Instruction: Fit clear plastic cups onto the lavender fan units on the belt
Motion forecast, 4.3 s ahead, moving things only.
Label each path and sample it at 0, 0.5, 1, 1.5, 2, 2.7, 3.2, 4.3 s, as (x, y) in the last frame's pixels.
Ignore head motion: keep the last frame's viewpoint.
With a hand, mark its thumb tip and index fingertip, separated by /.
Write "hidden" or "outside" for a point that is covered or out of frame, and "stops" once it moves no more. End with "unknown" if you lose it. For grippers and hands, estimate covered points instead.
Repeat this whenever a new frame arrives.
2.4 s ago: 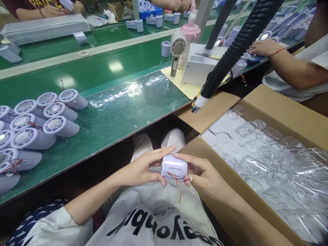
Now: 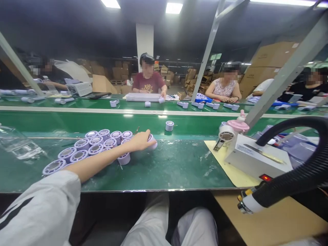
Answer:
lavender fan unit: (152, 141) (170, 176) (183, 212) (195, 227) (201, 237) (202, 243) outside outside
clear plastic cup: hidden outside (207, 234) (216, 245) (211, 245) outside outside outside
left hand: (156, 143)/(150, 140) (168, 177)/(173, 174) (184, 199)/(190, 206) outside/(203, 225) outside/(208, 224) outside/(209, 224) outside/(213, 233) outside/(211, 236)

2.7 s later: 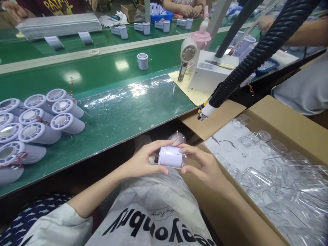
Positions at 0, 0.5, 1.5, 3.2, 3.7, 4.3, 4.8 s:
lavender fan unit: (170, 156) (171, 161) (172, 160) (100, 61) (113, 63) stops
clear plastic cup: (174, 157) (175, 161) (177, 162) (102, 64) (114, 65) stops
lavender fan unit: (59, 97) (59, 97) (59, 97) (59, 97) (56, 100) (150, 148) (163, 150)
left hand: (169, 175)/(175, 142) (168, 180)/(178, 146) (169, 177)/(177, 149) (109, 64)/(106, 59) (72, 84)/(70, 85) (155, 130)/(157, 139) (170, 157)/(170, 144)
right hand: (179, 168)/(178, 153) (183, 160)/(179, 152) (181, 146)/(172, 166) unknown

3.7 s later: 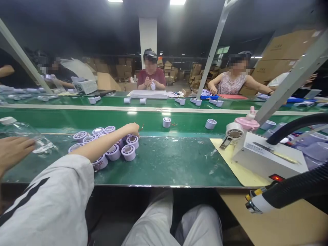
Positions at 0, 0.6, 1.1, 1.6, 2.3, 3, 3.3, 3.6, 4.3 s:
lavender fan unit: (132, 133) (185, 210) (198, 223) (204, 232) (207, 241) (208, 245) outside outside outside
clear plastic cup: hidden (212, 234) (221, 242) (217, 241) outside outside outside outside outside
left hand: (145, 128)/(143, 127) (197, 193)/(195, 204) (208, 241)/(208, 220) outside/(214, 220) outside/(216, 222) outside/(217, 227) outside/(220, 230) outside/(220, 232) outside/(226, 240)

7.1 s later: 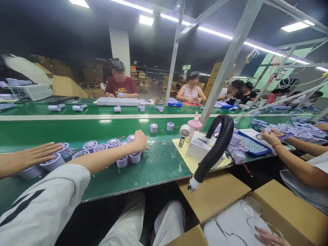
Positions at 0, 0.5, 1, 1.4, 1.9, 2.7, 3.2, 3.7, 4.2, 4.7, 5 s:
lavender fan unit: (141, 144) (173, 178) (171, 234) (174, 238) (172, 239) (173, 244) (176, 225) (187, 201) (175, 230) (173, 239) (174, 245)
clear plastic cup: hidden hidden (188, 242) (184, 244) (177, 245) outside (179, 232) (187, 205) (179, 235) (176, 245) outside
left hand: (153, 138)/(149, 137) (175, 168)/(175, 173) (181, 238)/(181, 233) outside/(183, 225) outside/(180, 218) outside/(181, 222) (168, 245)/(179, 200) (187, 203)/(192, 188) outside/(181, 215) outside/(176, 215) outside/(179, 218)

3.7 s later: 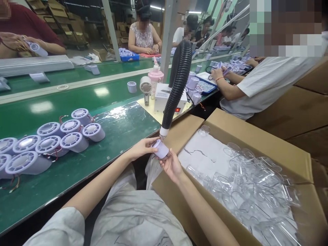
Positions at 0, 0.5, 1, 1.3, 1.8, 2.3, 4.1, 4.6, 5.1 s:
lavender fan unit: (160, 149) (154, 173) (153, 181) (155, 184) (151, 185) (153, 190) (91, 98) (103, 97) (103, 97)
clear plastic cup: (162, 151) (158, 174) (156, 182) (157, 184) (153, 186) (156, 191) (92, 100) (103, 99) (103, 99)
lavender fan unit: (82, 116) (82, 116) (82, 116) (82, 116) (82, 116) (82, 116) (82, 116) (83, 117) (111, 153)
left hand: (160, 151)/(163, 138) (151, 191)/(156, 162) (148, 196)/(152, 164) (147, 203)/(154, 165) (144, 198)/(153, 168) (150, 194)/(156, 178) (92, 91)/(89, 90) (92, 120)/(91, 114) unknown
right hand: (169, 148)/(159, 150) (164, 162)/(154, 179) (161, 194)/(154, 177) (160, 197)/(155, 172) (157, 194)/(152, 174) (158, 203)/(155, 180) unknown

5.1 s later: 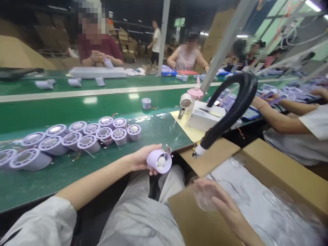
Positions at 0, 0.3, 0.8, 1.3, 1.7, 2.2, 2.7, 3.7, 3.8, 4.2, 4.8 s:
lavender fan unit: (147, 154) (164, 193) (170, 184) (173, 185) (174, 193) (175, 196) (176, 197) (175, 195) (176, 197) (176, 203) (179, 203)
clear plastic cup: (205, 195) (180, 179) (182, 190) (179, 188) (178, 194) (179, 197) (180, 199) (178, 197) (179, 198) (178, 204) (180, 204)
right hand: (210, 191)/(198, 186) (181, 192)/(172, 175) (180, 185)/(180, 197) (180, 202)/(178, 183) (182, 209)/(181, 184) (184, 203)/(182, 186) (186, 189)/(179, 193) (180, 218)/(182, 190) (181, 217)/(180, 192) (181, 221)/(179, 191) (185, 220)/(189, 191)

